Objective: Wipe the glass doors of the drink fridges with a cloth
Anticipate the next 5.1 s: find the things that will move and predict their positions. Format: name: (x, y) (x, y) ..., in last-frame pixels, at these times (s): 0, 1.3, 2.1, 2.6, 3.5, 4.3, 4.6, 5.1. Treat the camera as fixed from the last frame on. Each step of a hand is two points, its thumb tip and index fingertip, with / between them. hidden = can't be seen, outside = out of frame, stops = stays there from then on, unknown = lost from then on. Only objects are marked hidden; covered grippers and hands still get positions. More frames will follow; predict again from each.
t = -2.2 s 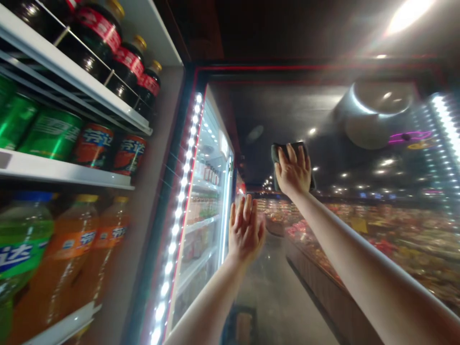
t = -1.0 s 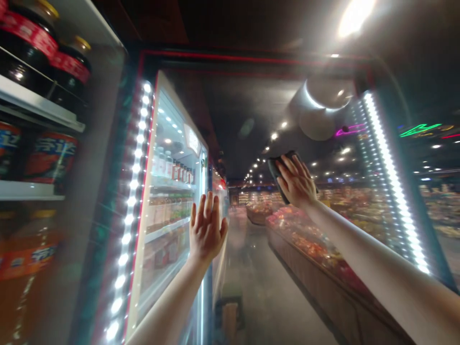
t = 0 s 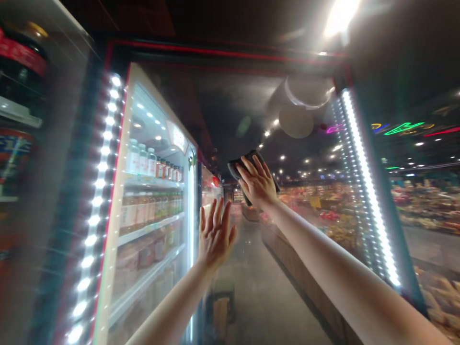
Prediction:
dark cleaning cloth: (252, 175) (288, 192) (312, 182) (345, 160) (335, 178) (314, 183) (354, 198) (321, 188)
left hand: (231, 226)/(230, 204) (262, 214)/(263, 191) (278, 213)/(285, 193) stops
right hand: (241, 180)/(237, 165) (278, 194)/(274, 177) (301, 183)/(299, 168) (344, 158)/(342, 145) (324, 176)/(324, 161) (302, 187)/(302, 169) (349, 201)/(344, 186) (313, 191)/(308, 175)

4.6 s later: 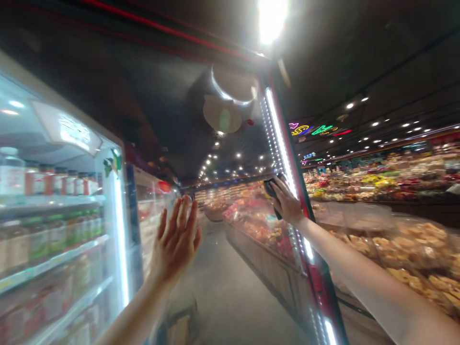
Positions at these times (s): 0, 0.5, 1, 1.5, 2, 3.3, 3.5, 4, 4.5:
dark cleaning cloth: (276, 195) (246, 189) (245, 193) (244, 191) (241, 205) (172, 246) (165, 215) (117, 278) outside
left hand: (197, 228)/(197, 205) (197, 228)/(198, 205) (198, 228)/(193, 203) (156, 264)/(148, 236) (125, 282)/(111, 253) outside outside outside outside
right hand: (272, 198)/(268, 183) (240, 193)/(233, 177) (235, 196)/(234, 178) (232, 188)/(235, 171) (233, 205)/(231, 187) (160, 258)/(147, 237) (150, 214)/(152, 190) (103, 291)/(81, 271) outside

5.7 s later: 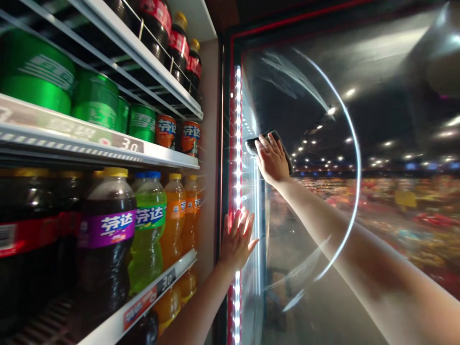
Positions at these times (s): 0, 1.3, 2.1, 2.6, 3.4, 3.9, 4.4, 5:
dark cleaning cloth: (268, 152) (238, 169) (260, 181) (262, 219) (312, 224) (336, 216) (330, 222) (339, 218)
left hand: (258, 238)/(254, 215) (234, 229)/(230, 207) (236, 249)/(231, 223) (245, 247)/(239, 224) (264, 247)/(262, 224) (278, 242)/(276, 220) (288, 241)/(285, 219) (304, 240)/(305, 218)
right hand: (257, 156)/(253, 143) (228, 180)/(219, 169) (252, 191)/(242, 178) (256, 237)/(241, 229) (297, 234)/(295, 215) (320, 223)/(321, 204) (318, 229)/(312, 212) (328, 224)/(324, 205)

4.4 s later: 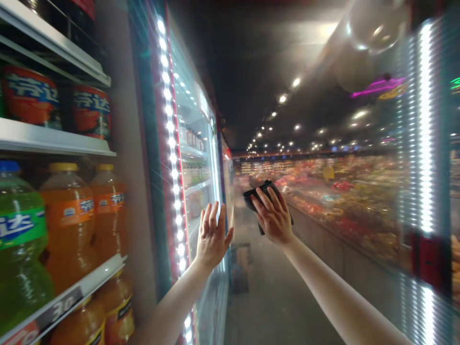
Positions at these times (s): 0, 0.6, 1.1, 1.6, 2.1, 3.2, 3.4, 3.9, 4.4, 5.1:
dark cleaning cloth: (265, 203) (272, 198) (369, 197) (318, 199) (404, 209) (362, 214) (389, 223) (341, 229) (301, 238) (280, 249)
left hand: (231, 227)/(225, 207) (244, 223)/(242, 203) (258, 218)/(259, 198) (276, 214)/(283, 195) (282, 211)/(292, 193) (284, 211)/(294, 193) (284, 212)/(290, 194) (277, 222)/(281, 200) (252, 237)/(252, 215) (210, 255)/(208, 229)
right hand: (257, 211)/(250, 196) (264, 205)/(261, 188) (360, 195)/(372, 180) (309, 207)/(304, 192) (396, 210)/(403, 197) (353, 220)/(351, 204) (377, 225)/(376, 210) (336, 238)/(328, 225) (298, 250)/(285, 241) (273, 259)/(259, 252)

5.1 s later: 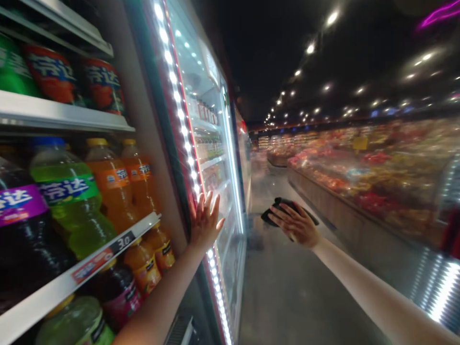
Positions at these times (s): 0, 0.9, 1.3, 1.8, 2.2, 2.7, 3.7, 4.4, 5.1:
dark cleaning cloth: (287, 215) (225, 205) (230, 210) (240, 218) (255, 253) (269, 245) (321, 219) (358, 241) (455, 200)
left hand: (223, 216)/(220, 196) (202, 232)/(197, 208) (202, 237)/(197, 214) (208, 238)/(204, 218) (224, 238)/(221, 218) (239, 237)/(238, 219) (268, 232)/(272, 214) (316, 238)/(326, 217) (361, 236)/(381, 213)
right hand: (280, 223)/(266, 216) (218, 215)/(206, 206) (222, 222)/(209, 217) (235, 229)/(222, 223) (250, 262)/(238, 259) (265, 252)/(254, 245) (311, 226)/(307, 212) (355, 248)/(340, 246) (453, 204)/(446, 184)

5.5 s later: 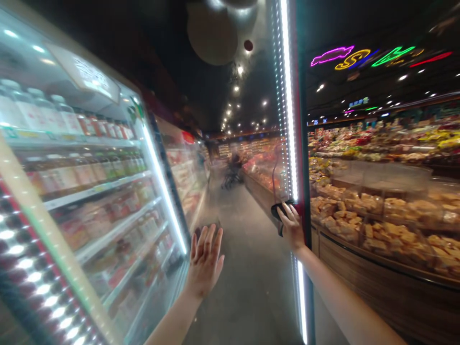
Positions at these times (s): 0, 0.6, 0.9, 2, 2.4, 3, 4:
dark cleaning cloth: (283, 215) (293, 123) (294, 127) (312, 168) (377, 146) hidden hidden
red-framed glass fridge door: (198, 190) (198, 190) (198, 190) (189, 195) (197, 208) (180, 329) hidden
left hand: (221, 252)/(221, 231) (220, 227)/(227, 209) (219, 223)/(225, 206) (208, 246)/(214, 223) (193, 296)/(201, 267) unknown
right hand: (286, 220)/(276, 205) (291, 129)/(284, 113) (287, 134)/(287, 117) (306, 141)/(300, 151) unknown

